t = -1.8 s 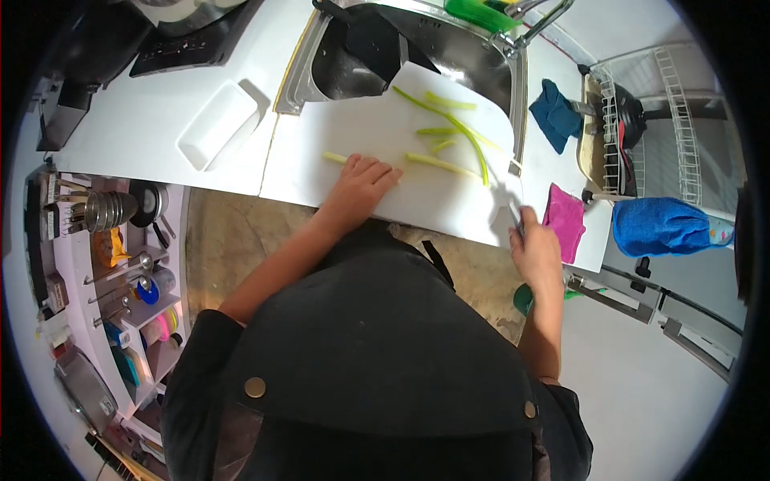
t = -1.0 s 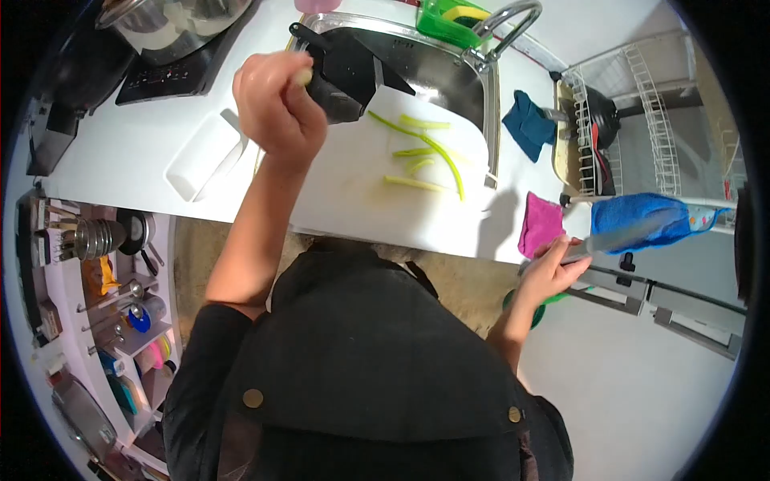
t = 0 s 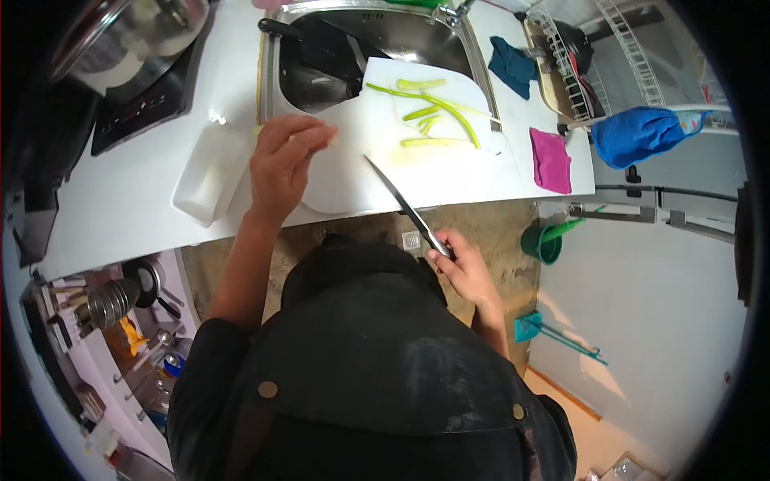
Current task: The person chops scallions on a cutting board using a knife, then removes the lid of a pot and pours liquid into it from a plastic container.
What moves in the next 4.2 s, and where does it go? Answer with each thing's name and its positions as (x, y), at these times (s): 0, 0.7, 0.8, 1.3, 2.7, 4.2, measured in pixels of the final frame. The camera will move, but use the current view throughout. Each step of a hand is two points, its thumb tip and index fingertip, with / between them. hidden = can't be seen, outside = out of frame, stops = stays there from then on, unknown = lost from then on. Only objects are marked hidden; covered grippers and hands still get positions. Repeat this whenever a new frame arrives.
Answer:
kitchen knife with black handle: (411, 213) (384, 190) (409, 163) (405, 171) (402, 217) (389, 200)
pale scallion stalk piece: (330, 139) (258, 188) (246, 183) (265, 145) (338, 146) (336, 145)
left hand: (312, 133)/(325, 122) (254, 177)/(258, 172) (241, 172)/(246, 166) (260, 134)/(267, 121) (361, 187)/(372, 179) (360, 186)/(369, 178)
right hand: (435, 251)/(439, 241) (411, 219)/(413, 209) (419, 202)/(422, 191) (415, 209)/(422, 197) (422, 275)/(419, 230) (408, 257)/(405, 214)

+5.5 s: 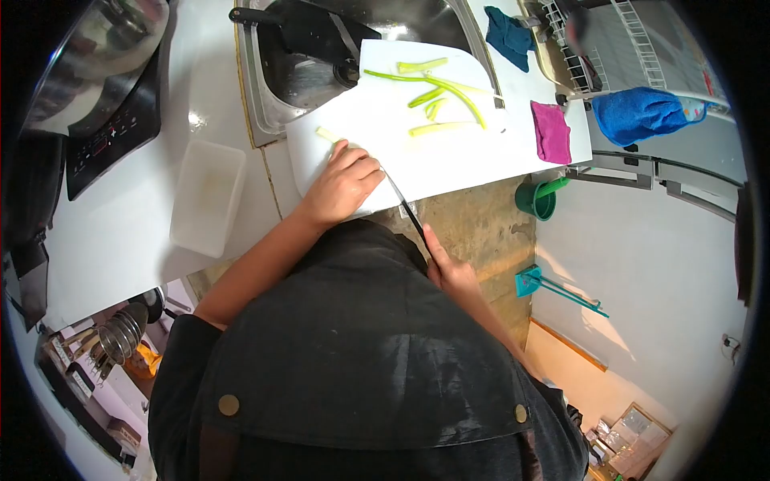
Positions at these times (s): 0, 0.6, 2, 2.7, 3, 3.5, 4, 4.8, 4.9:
kitchen knife with black handle: (410, 213) (408, 205) (410, 211) (409, 211) (393, 187) (397, 190) (405, 195) (414, 212) (409, 206)
pale scallion stalk piece: (339, 141) (339, 141) (336, 141) (336, 141) (334, 141) (323, 136) stops
left hand: (374, 184)/(380, 175) (373, 184)/(381, 174) (371, 183)/(378, 173) (369, 182)/(375, 172) (369, 180)/(375, 171) (360, 164)/(366, 155) (363, 172)/(369, 163) stops
right hand: (432, 265)/(429, 226) (430, 255)/(427, 214) (434, 262)/(431, 220) (435, 263)/(432, 222) (418, 240)/(411, 198) (422, 241)/(414, 197) (433, 244)/(424, 201) (439, 261)/(434, 219) (438, 258)/(432, 215)

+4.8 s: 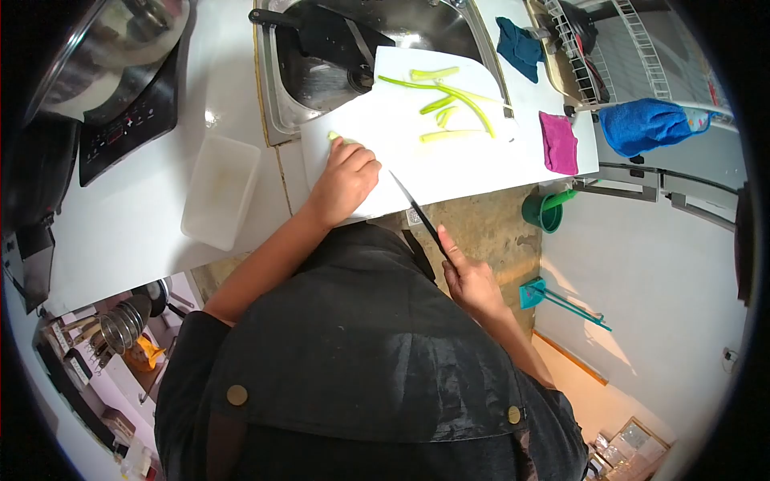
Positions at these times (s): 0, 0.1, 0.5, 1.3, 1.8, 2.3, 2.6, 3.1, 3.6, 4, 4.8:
kitchen knife with black handle: (422, 216) (418, 210) (402, 194) (395, 188) (408, 208) (399, 197) (414, 211) (390, 185) (411, 208) (402, 204) (413, 215)
left hand: (374, 177)/(380, 167) (374, 177)/(379, 168) (373, 177)/(378, 168) (373, 176)/(374, 171) (370, 174)/(373, 167) (371, 174)/(372, 168) (368, 172)/(369, 168) (367, 169)/(370, 163) (361, 168)/(366, 161) stops
right hand: (445, 265)/(442, 224) (444, 262)/(440, 219) (423, 245)/(419, 205) (421, 240)/(414, 200) (435, 260)/(430, 218) (422, 247)/(417, 207) (437, 263)/(435, 220) (412, 236)/(409, 195) (433, 257)/(433, 216) (425, 254)/(421, 213) (434, 264)/(431, 221)

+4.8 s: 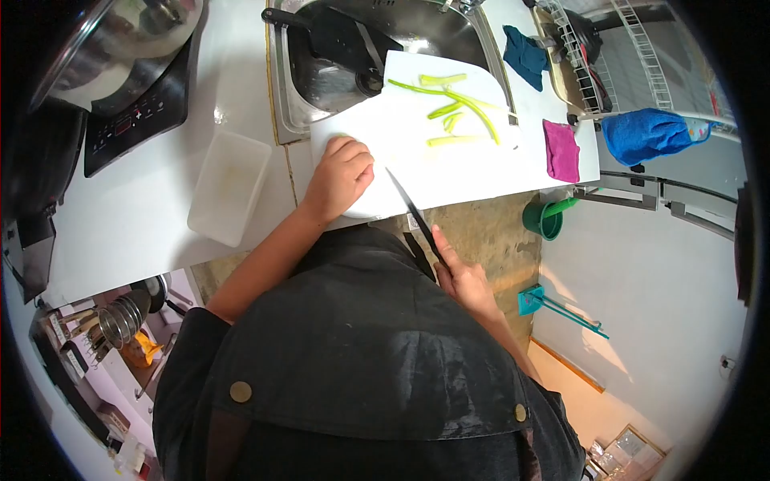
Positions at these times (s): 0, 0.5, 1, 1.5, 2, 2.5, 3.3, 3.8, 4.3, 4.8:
kitchen knife with black handle: (419, 218) (394, 187) (406, 208) (414, 215) (403, 202) (413, 219) (416, 222) (408, 218) (396, 197) (407, 220)
right hand: (439, 266)/(436, 224) (414, 238)/(412, 197) (427, 260)/(426, 218) (434, 265)/(433, 224) (419, 253)/(421, 212) (430, 271)/(433, 229) (432, 275)/(435, 234) (425, 270)/(428, 228) (413, 250)/(415, 210) (425, 272)/(428, 230)

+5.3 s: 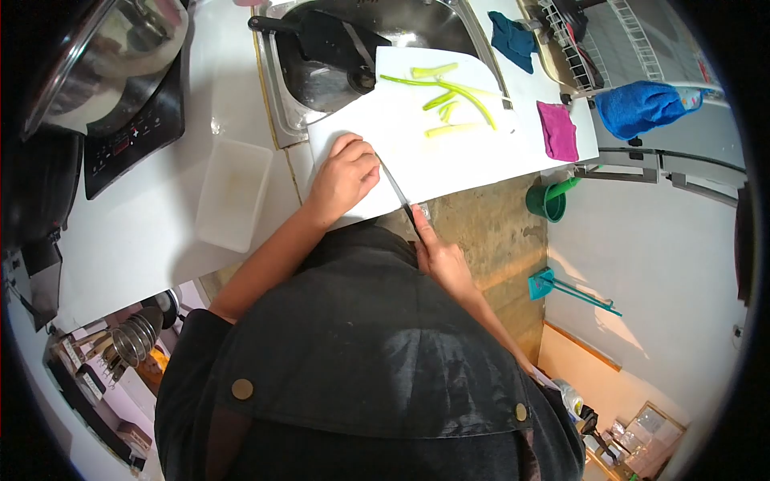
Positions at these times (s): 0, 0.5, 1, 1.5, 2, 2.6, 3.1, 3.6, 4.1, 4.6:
kitchen knife with black handle: (403, 200) (409, 207) (398, 190) (413, 204) (409, 204) (422, 214) (398, 187) (420, 199) (406, 196) (421, 200)
right hand: (421, 246)/(419, 206) (430, 256)/(429, 214) (416, 236)/(415, 196) (435, 252)/(434, 211) (430, 251)/(427, 212) (442, 262)/(441, 222) (420, 238)/(416, 197) (438, 249)/(437, 208) (429, 240)/(423, 200) (439, 247)/(436, 208)

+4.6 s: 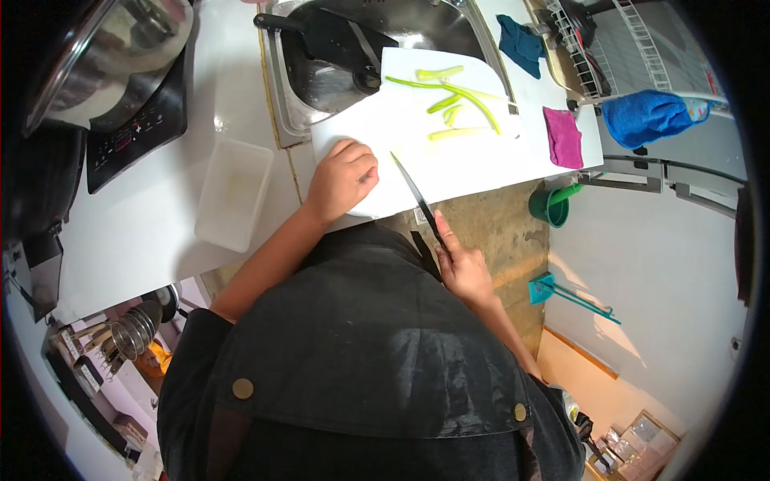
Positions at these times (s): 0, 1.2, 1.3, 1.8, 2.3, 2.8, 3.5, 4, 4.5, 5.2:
kitchen knife with black handle: (422, 204) (414, 205) (409, 203) (413, 207) (400, 190) (413, 211) (425, 224) (405, 201) (423, 216) (399, 191)
right hand: (439, 252)/(437, 213) (438, 253)/(434, 213) (433, 251)/(429, 211) (436, 256)/(432, 215) (422, 239)/(418, 200) (436, 259)/(433, 219) (448, 267)/(444, 228) (428, 246)/(423, 206) (445, 265)/(442, 225) (420, 238)/(415, 198)

